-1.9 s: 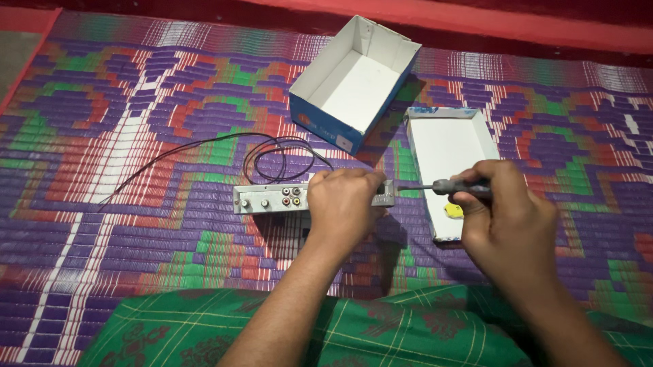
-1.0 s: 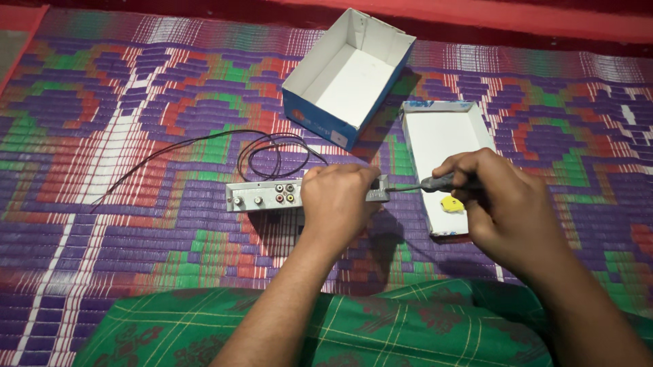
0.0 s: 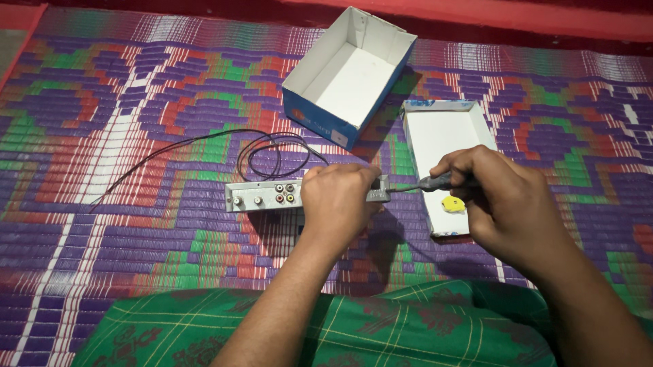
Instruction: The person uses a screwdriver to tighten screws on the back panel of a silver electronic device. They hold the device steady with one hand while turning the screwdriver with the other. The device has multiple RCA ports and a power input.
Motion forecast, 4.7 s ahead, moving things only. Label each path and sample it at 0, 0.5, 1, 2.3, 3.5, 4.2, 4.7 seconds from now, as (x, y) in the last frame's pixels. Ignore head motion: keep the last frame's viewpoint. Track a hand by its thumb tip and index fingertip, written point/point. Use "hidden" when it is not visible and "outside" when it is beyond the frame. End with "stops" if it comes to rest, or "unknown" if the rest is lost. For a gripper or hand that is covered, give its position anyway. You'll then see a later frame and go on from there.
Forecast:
screwdriver with dark grey handle: (433, 183) (432, 182) (427, 181) (419, 183) (437, 182) (433, 188) (421, 198)
right hand: (473, 196)/(460, 179) (476, 195)/(459, 175) (463, 193)/(438, 170) (441, 180)/(436, 171) (440, 180)/(468, 173) (441, 196)/(443, 183) (440, 223)/(418, 201)

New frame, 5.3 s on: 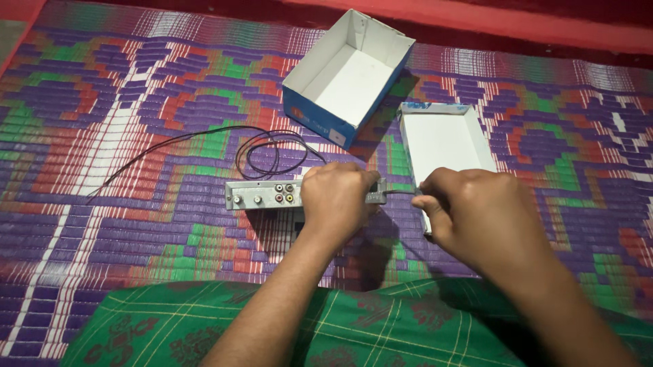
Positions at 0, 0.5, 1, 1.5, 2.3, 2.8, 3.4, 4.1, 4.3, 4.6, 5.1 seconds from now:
screwdriver with dark grey handle: (420, 193) (437, 194) (437, 194) (436, 190) (414, 192) (428, 190) (418, 192) (431, 192) (428, 194) stops
right hand: (413, 201)/(427, 192) (439, 174)/(455, 197) (443, 206)/(453, 191) (442, 197)/(448, 182) (422, 201)/(449, 193) (424, 180)/(454, 196) (448, 204)/(425, 184) (441, 209)/(432, 188) (437, 213)/(430, 192) stops

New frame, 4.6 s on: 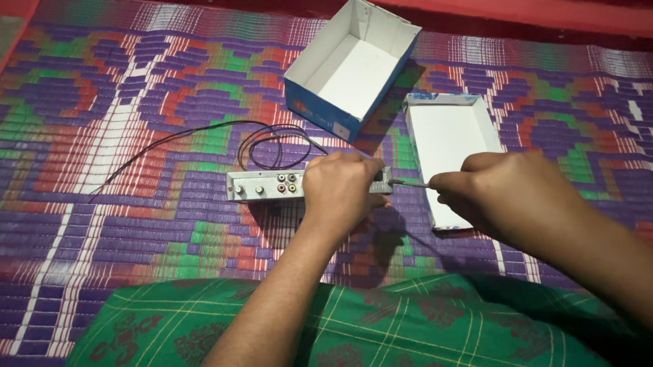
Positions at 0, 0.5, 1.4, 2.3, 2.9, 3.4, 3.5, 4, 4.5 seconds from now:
screwdriver with dark grey handle: (430, 186) (428, 185) (417, 181) (423, 180) (421, 186) (423, 187) (426, 187) (442, 198) (449, 196)
right hand: (441, 204)/(431, 186) (441, 202)/(433, 187) (454, 196)/(430, 179) (433, 193)/(437, 180) (422, 199)/(429, 191) (422, 191)/(436, 187) (423, 189)/(435, 184) (441, 183)/(444, 201) (452, 212)/(449, 183)

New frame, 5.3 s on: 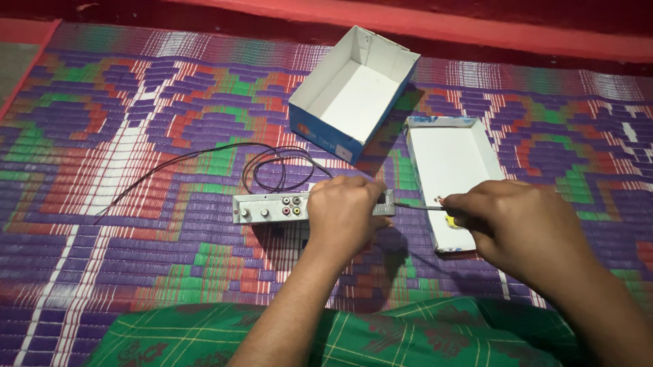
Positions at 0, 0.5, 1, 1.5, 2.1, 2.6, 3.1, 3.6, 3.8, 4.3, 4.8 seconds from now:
screwdriver with dark grey handle: (445, 209) (439, 208) (435, 200) (423, 201) (421, 205) (443, 206) (441, 203) (437, 207) (436, 208) (428, 208) (434, 213)
right hand: (464, 220)/(444, 203) (474, 224)/(440, 201) (478, 219)/(444, 198) (454, 202)/(426, 191) (425, 209)/(444, 212) (441, 202)/(445, 211) (468, 212)/(440, 196) (460, 223)/(438, 201) (453, 226)/(437, 205) (462, 223)/(441, 211) (463, 239)/(435, 211)

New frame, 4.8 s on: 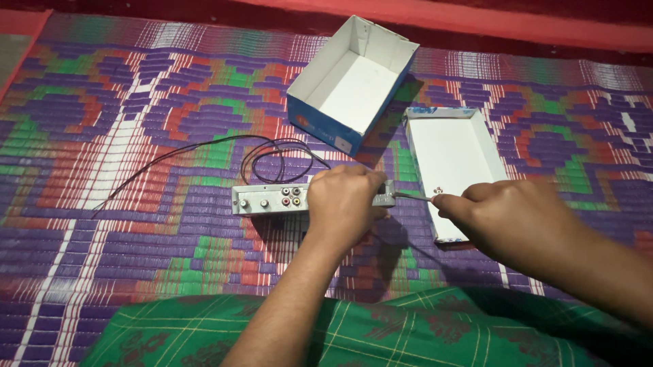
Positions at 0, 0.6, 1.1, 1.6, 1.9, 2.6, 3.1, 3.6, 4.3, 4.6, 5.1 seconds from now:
screwdriver with dark grey handle: (433, 201) (427, 197) (410, 201) (430, 194) (440, 207) (437, 226) (457, 204) (455, 210) (451, 204) (448, 205) (429, 201)
right hand: (461, 226)/(434, 199) (472, 217)/(430, 196) (440, 227)/(437, 220) (427, 188)/(438, 203) (436, 197)/(435, 217) (431, 220)/(435, 230) (472, 220)/(461, 200) (453, 224)/(449, 200) (451, 214)/(448, 196) (445, 214)/(443, 196) (432, 207)/(444, 206)

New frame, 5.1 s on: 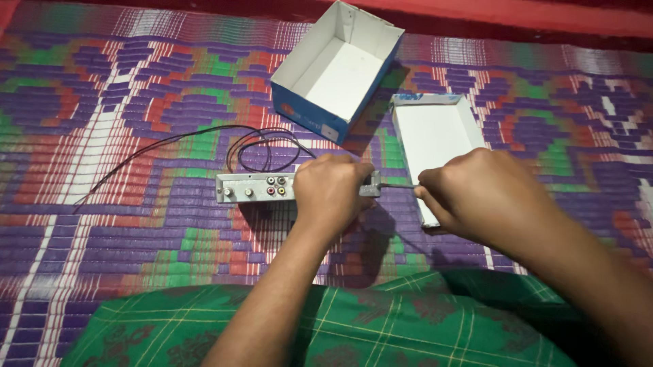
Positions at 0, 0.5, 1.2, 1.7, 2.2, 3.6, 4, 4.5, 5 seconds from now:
screwdriver with dark grey handle: (417, 188) (422, 187) (434, 196) (424, 198) (396, 210) (427, 203) (431, 197) (441, 181) (437, 174)
right hand: (420, 194)/(432, 192) (421, 179)/(442, 196) (432, 210)/(428, 183) (428, 213)/(426, 196) (415, 248)/(407, 230) (424, 198)/(424, 199) (425, 214)/(421, 186) (455, 195)/(453, 170) (445, 176)/(469, 155)

